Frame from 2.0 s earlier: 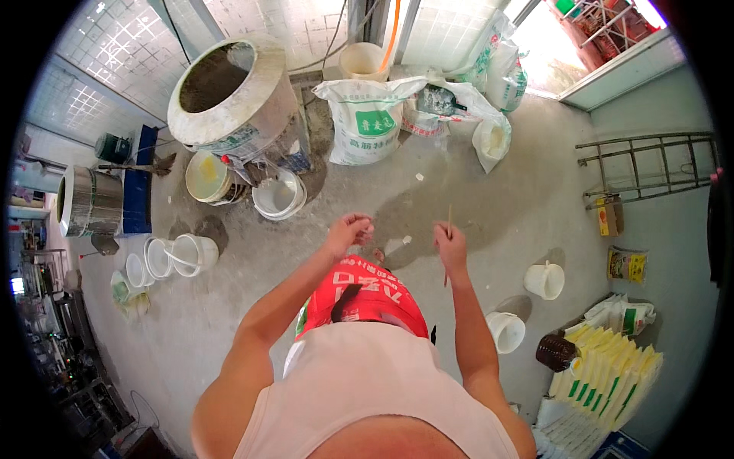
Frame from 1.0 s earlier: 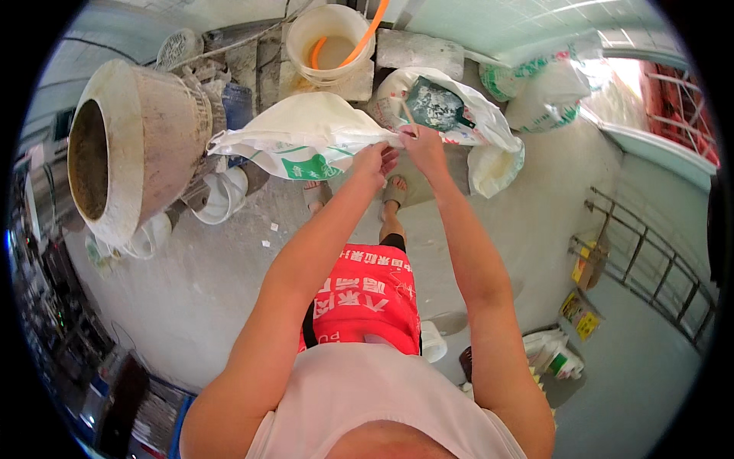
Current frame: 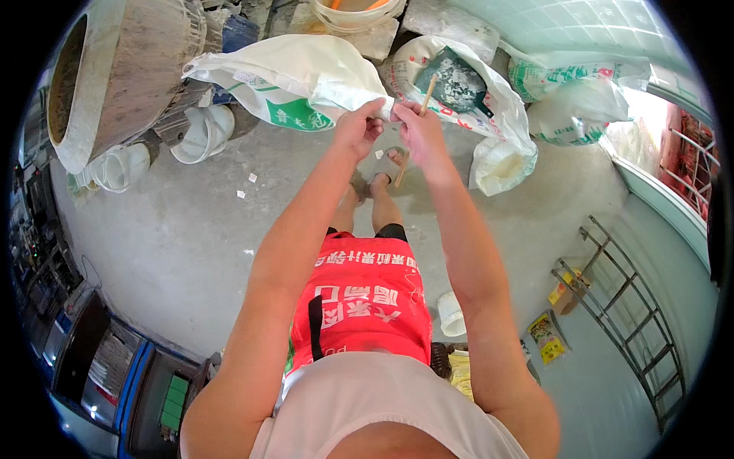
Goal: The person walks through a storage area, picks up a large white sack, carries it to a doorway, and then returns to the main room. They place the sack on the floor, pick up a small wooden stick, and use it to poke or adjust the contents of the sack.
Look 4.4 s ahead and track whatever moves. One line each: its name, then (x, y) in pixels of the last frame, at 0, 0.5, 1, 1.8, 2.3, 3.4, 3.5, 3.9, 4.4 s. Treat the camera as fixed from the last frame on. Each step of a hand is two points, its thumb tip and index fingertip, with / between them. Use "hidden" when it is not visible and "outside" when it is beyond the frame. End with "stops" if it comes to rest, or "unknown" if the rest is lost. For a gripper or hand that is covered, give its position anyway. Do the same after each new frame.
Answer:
thin wooden stick: (416, 130) (413, 126) (413, 130) (426, 108) (433, 107) (428, 121) (426, 125) (418, 120) (419, 121)
left hand: (379, 102)/(376, 106) (381, 104)/(376, 108) (381, 100)/(377, 105) (383, 97)/(380, 105) (400, 99)/(401, 93) (404, 98)/(408, 97) stops
right hand: (398, 109)/(399, 113) (394, 120)/(398, 118) (405, 108)/(404, 112) (405, 105)/(405, 104) (413, 93)/(410, 96) (429, 126)/(422, 138) (428, 131)/(421, 142) (422, 129)/(414, 137) (421, 128)/(413, 136)

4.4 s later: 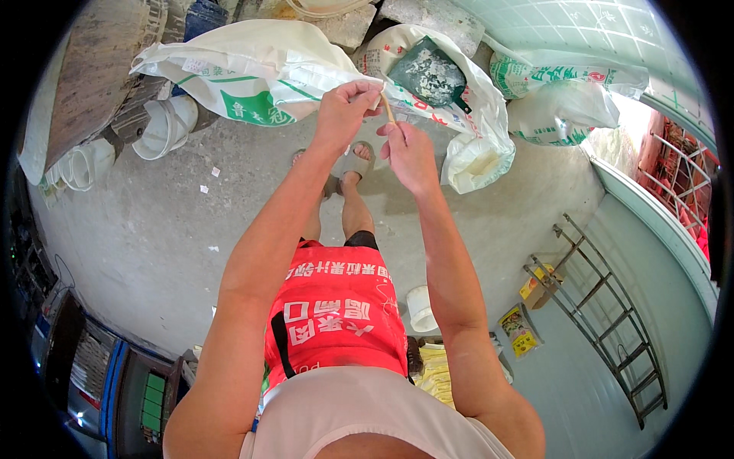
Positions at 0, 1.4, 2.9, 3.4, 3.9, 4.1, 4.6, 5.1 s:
thin wooden stick: (392, 118) (382, 113) (375, 159) (429, 167) (394, 106) (390, 116) (402, 143) hidden
large white sack with green square label: (259, 71) (254, 65) (240, 89) (224, 86) (227, 90) stops
left hand: (374, 91)/(380, 90) (369, 97)/(371, 92) (359, 93)/(360, 93) (329, 77)/(324, 69) (332, 98)/(321, 78) (337, 98)/(326, 77) (341, 88)/(328, 71) (342, 87)/(329, 70)
right hand: (394, 127)/(384, 135) (378, 116)/(379, 113) (372, 103)/(377, 122) (375, 84)/(371, 82) (364, 73)/(363, 84) (355, 69)/(353, 80) (372, 65)/(374, 58) (378, 65)/(379, 67)

